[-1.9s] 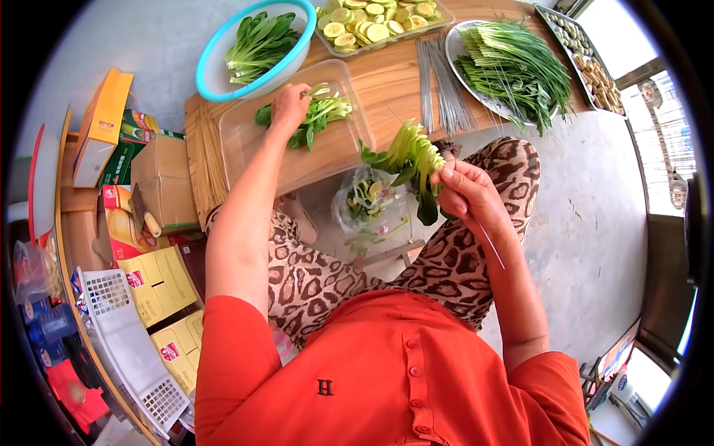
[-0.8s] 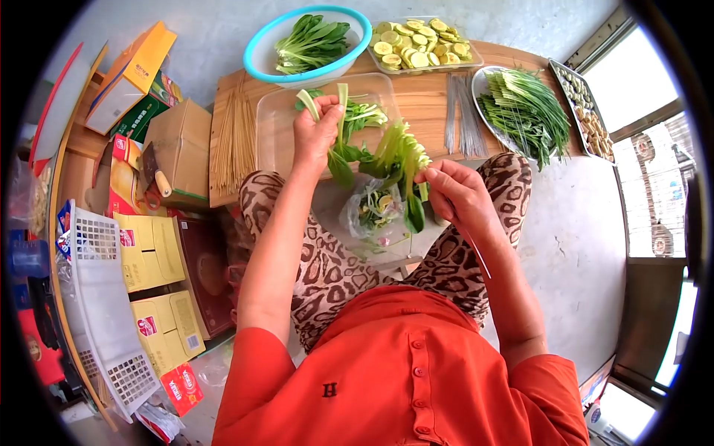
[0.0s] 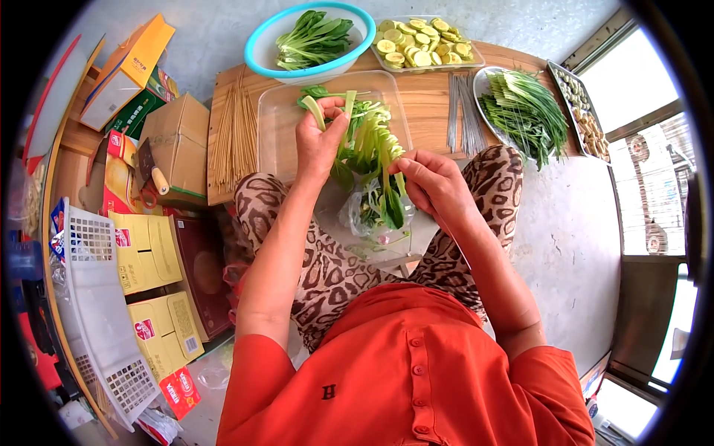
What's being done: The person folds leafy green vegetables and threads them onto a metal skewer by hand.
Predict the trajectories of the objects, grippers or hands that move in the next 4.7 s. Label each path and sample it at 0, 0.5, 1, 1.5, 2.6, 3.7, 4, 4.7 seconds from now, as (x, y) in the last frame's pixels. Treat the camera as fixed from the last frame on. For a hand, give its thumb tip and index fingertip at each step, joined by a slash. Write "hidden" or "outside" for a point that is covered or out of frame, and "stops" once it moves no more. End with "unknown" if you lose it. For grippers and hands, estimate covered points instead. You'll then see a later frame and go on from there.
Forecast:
metal skewer full of bok choy: (379, 148) (376, 142) (386, 155) (361, 159) (372, 155) (364, 160) (360, 163) (348, 128)
pair of bok choy leaves: (338, 132) (343, 131) (324, 129) (331, 136) (333, 158) (326, 165) (323, 168) (308, 140)
left hand: (348, 114)/(344, 104) (352, 116)/(353, 106) (322, 100)/(340, 97) (332, 111)/(350, 102) (353, 131)/(365, 122) (353, 142)/(357, 127) (353, 143)/(358, 131) (325, 126)/(328, 105)
right hand: (403, 161)/(393, 173) (403, 149)/(391, 162) (414, 166)/(403, 178) (390, 170)/(382, 184) (410, 159)/(398, 175) (428, 174)/(412, 190) (424, 178)/(410, 191) (421, 146)/(401, 163)

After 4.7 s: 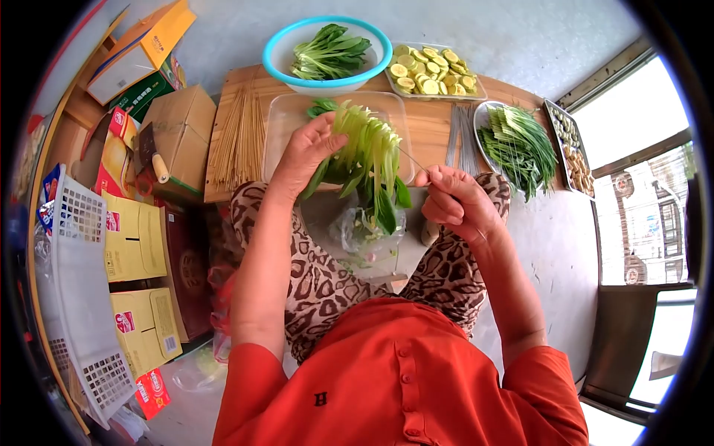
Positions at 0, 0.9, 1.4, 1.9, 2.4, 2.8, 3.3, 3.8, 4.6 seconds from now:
metal skewer full of bok choy: (366, 145) (351, 131) (343, 135) (393, 36) (328, 49) stops
thin metal skewer: hidden hidden hidden hidden hidden hidden hidden (451, 154) (398, 205)
left hand: (347, 139)/(350, 120) (317, 116)/(312, 96) (311, 116)/(307, 101) (308, 115)/(306, 103) (301, 113)/(308, 109) (318, 113)/(327, 110) (339, 116)/(346, 114) (364, 128)/(368, 128) (366, 126)/(370, 126)
right hand: (439, 170)/(420, 184) (409, 153)/(391, 166) (398, 152)/(381, 166) (421, 34)/(404, 37) (315, 57)/(318, 61) (310, 65)/(316, 69) (446, 103)/(449, 111) (453, 157)/(455, 161) (404, 206)/(404, 210)

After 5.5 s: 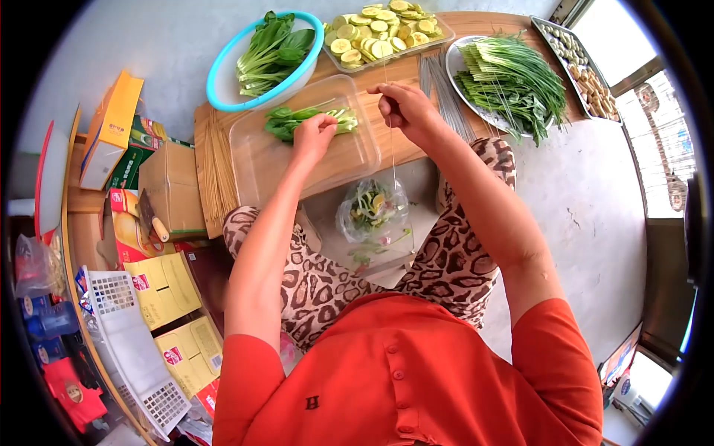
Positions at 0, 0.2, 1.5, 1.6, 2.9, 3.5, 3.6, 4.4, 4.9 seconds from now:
thin metal skewer: (387, 117) (388, 115) (360, 139) (353, 151) (343, 167) (335, 153) (335, 151) (319, 149) (320, 148)
handful of bok choy leaves: (316, 123) (318, 124) (281, 156) (290, 159) (306, 156) (290, 154) (295, 153) (292, 155) (286, 155)
left hand: (334, 129)/(333, 121) (342, 131)/(339, 117) (272, 118)/(273, 115) (281, 122)/(281, 121) (279, 118)/(287, 118) (270, 121)/(272, 124) (282, 121)/(281, 123) (277, 119)/(284, 114) (274, 121)/(283, 117)
right hand: (383, 86)/(372, 93) (383, 88)/(371, 94) (358, 120)/(350, 131) (350, 132)/(341, 144) (321, 155)/(323, 156) (316, 146)/(322, 150) (317, 144)/(324, 148) (318, 140)/(311, 150) (321, 146)/(313, 155)

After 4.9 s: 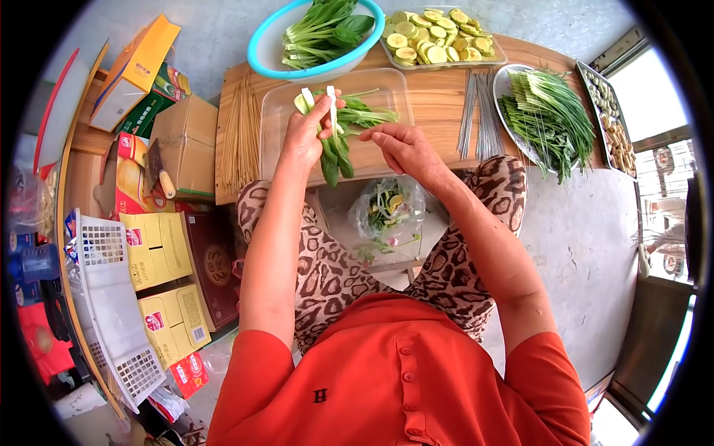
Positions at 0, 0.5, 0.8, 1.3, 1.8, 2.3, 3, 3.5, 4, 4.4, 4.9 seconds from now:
thin metal skewer: (373, 136) (373, 140) (372, 138) (374, 135) (366, 139) (363, 139) (361, 137) (384, 126) (364, 135) stops
handful of bok choy leaves: (331, 135) (321, 136) (330, 145) (330, 140) (328, 137) (333, 122) (337, 119) (318, 129) (324, 137) stops
left hand: (329, 96)/(337, 94) (330, 103)/(337, 101) (350, 116)/(357, 115) (329, 103)/(334, 101) (330, 102)/(331, 98) (332, 103)/(332, 99) (337, 104)/(334, 99) (321, 97)/(327, 91) (320, 98)/(326, 96) (321, 96)/(332, 98) (322, 97)/(333, 98)
right hand: (376, 135)/(363, 141) (378, 139)/(366, 147) (378, 135)/(365, 145) (381, 132)/(368, 142) (372, 137)/(360, 146) (370, 136)/(357, 146) (368, 133)/(353, 142) (382, 120)/(366, 127) (369, 133)/(356, 144) stops

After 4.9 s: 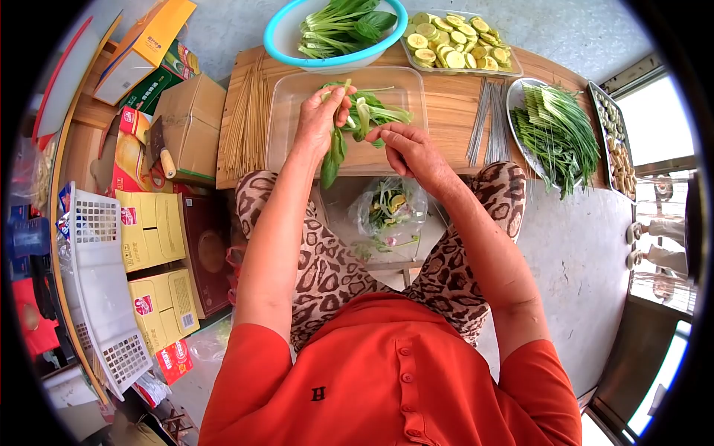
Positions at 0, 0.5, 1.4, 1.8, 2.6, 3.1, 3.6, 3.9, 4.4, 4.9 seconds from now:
thin metal skewer: (379, 134) (383, 130) (373, 140) (375, 140) (377, 139) (394, 139) (405, 146) (427, 138) (471, 139) (457, 140)
handful of bok choy leaves: (340, 129) (349, 127) (345, 134) (345, 134) (350, 131) (353, 131) (355, 149) (398, 129) (436, 116) (429, 122)
small bok choy sprig: hidden hidden hidden hidden hidden hidden hidden hidden (344, 109) (338, 92)
left hand: (342, 88)/(352, 91) (356, 95)/(361, 92) (344, 100)/(359, 97) (346, 97)/(362, 102) (356, 116)/(370, 109) (364, 109)/(374, 105) (380, 124)/(389, 127) (352, 99)/(361, 96) (346, 119)/(351, 113) (337, 82)/(339, 79)

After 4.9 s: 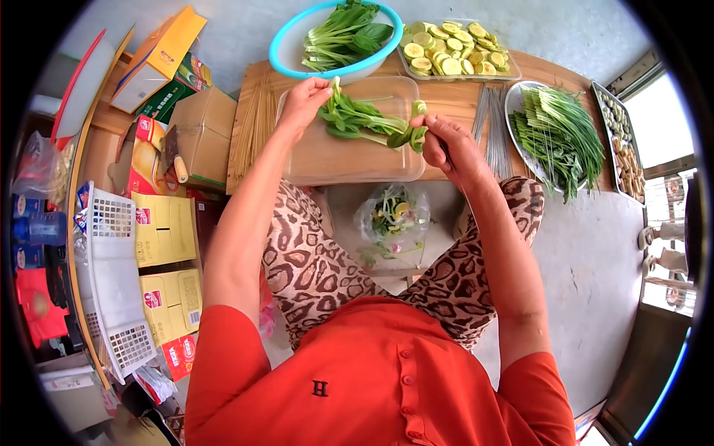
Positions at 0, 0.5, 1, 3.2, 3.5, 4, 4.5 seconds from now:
thin metal skewer: (441, 143) (399, 154) (393, 151) hidden (389, 153) stops
handful of bok choy leaves: (413, 127) (383, 156) (380, 151) hidden (380, 157) stops
small bok choy sprig: (334, 103) (338, 127) (339, 132) (333, 137) (333, 138) (336, 139) (338, 141)
left hand: (332, 94)/(334, 91) (334, 99)/(346, 100) (338, 101)/(349, 101) (340, 107)/(351, 111) (341, 108)/(352, 112) (347, 111)/(357, 114) (354, 114)/(364, 119)
right hand: (431, 118)/(413, 125) (394, 145)/(382, 157) (390, 142)/(378, 155) unknown

